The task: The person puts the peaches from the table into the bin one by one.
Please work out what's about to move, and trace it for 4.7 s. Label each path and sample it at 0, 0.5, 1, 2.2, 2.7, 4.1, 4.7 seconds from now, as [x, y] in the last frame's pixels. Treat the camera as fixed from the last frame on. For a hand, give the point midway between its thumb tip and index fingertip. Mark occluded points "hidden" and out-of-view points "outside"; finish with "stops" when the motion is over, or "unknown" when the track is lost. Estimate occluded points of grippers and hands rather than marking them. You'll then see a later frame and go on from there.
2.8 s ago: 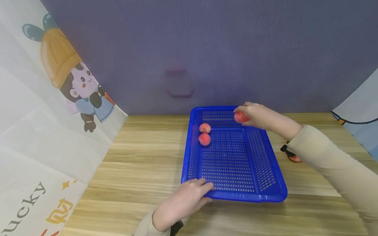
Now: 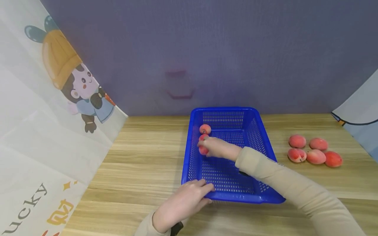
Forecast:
right hand: [205, 152] [206, 156] [205, 158] [204, 157] [203, 157] [215, 141] [225, 135]

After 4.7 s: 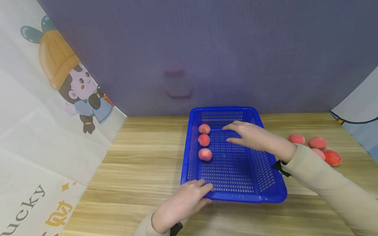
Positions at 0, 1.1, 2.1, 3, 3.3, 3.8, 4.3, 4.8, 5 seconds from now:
right hand: [227, 135] [267, 129] [293, 144] [293, 152] [294, 151] [295, 154] [295, 154] [296, 151] [297, 149]

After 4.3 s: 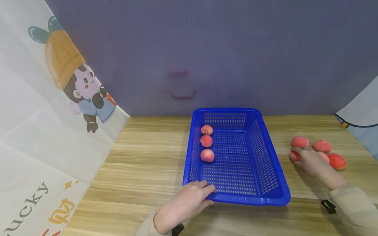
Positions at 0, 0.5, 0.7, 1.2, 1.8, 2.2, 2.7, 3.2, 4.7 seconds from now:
pink-red peach: [296, 156] [297, 154] [298, 151] [298, 141] [293, 129] [281, 126] [263, 124] [243, 128] [206, 154]
right hand: [297, 157] [298, 153] [298, 151] [299, 141] [295, 130] [283, 127] [265, 125] [244, 130] [208, 156]

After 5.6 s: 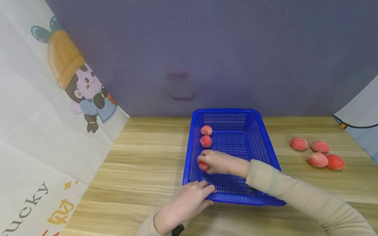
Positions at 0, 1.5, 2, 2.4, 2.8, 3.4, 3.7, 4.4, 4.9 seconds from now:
left hand: [216, 200] [215, 200] [215, 199] [215, 199] [215, 199] [215, 199] [216, 199] [222, 191] [222, 191]
right hand: [206, 169] [204, 174] [204, 174] [204, 173] [204, 174] [205, 173] [209, 166] [226, 141] [246, 126]

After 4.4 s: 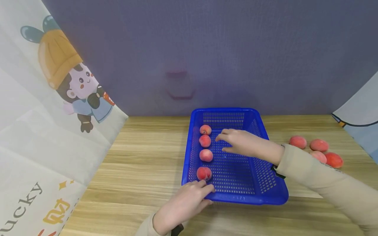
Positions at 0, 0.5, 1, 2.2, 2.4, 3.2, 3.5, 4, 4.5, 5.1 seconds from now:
pink-red peach: [298, 142] [298, 142] [298, 142] [298, 142] [298, 142] [296, 143] [296, 143] [295, 142] [294, 140] [293, 134]
right hand: [222, 147] [243, 132] [266, 121] [292, 130] [293, 132] [296, 138] [297, 140] [296, 142] [296, 141] [296, 135]

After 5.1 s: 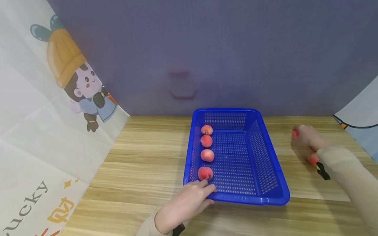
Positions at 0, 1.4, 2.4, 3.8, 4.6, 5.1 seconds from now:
pink-red peach: [296, 134] [278, 105] [244, 105] [225, 124] [224, 128] [224, 129]
right hand: [297, 136] [279, 105] [243, 106] [225, 125] [224, 128] [224, 129]

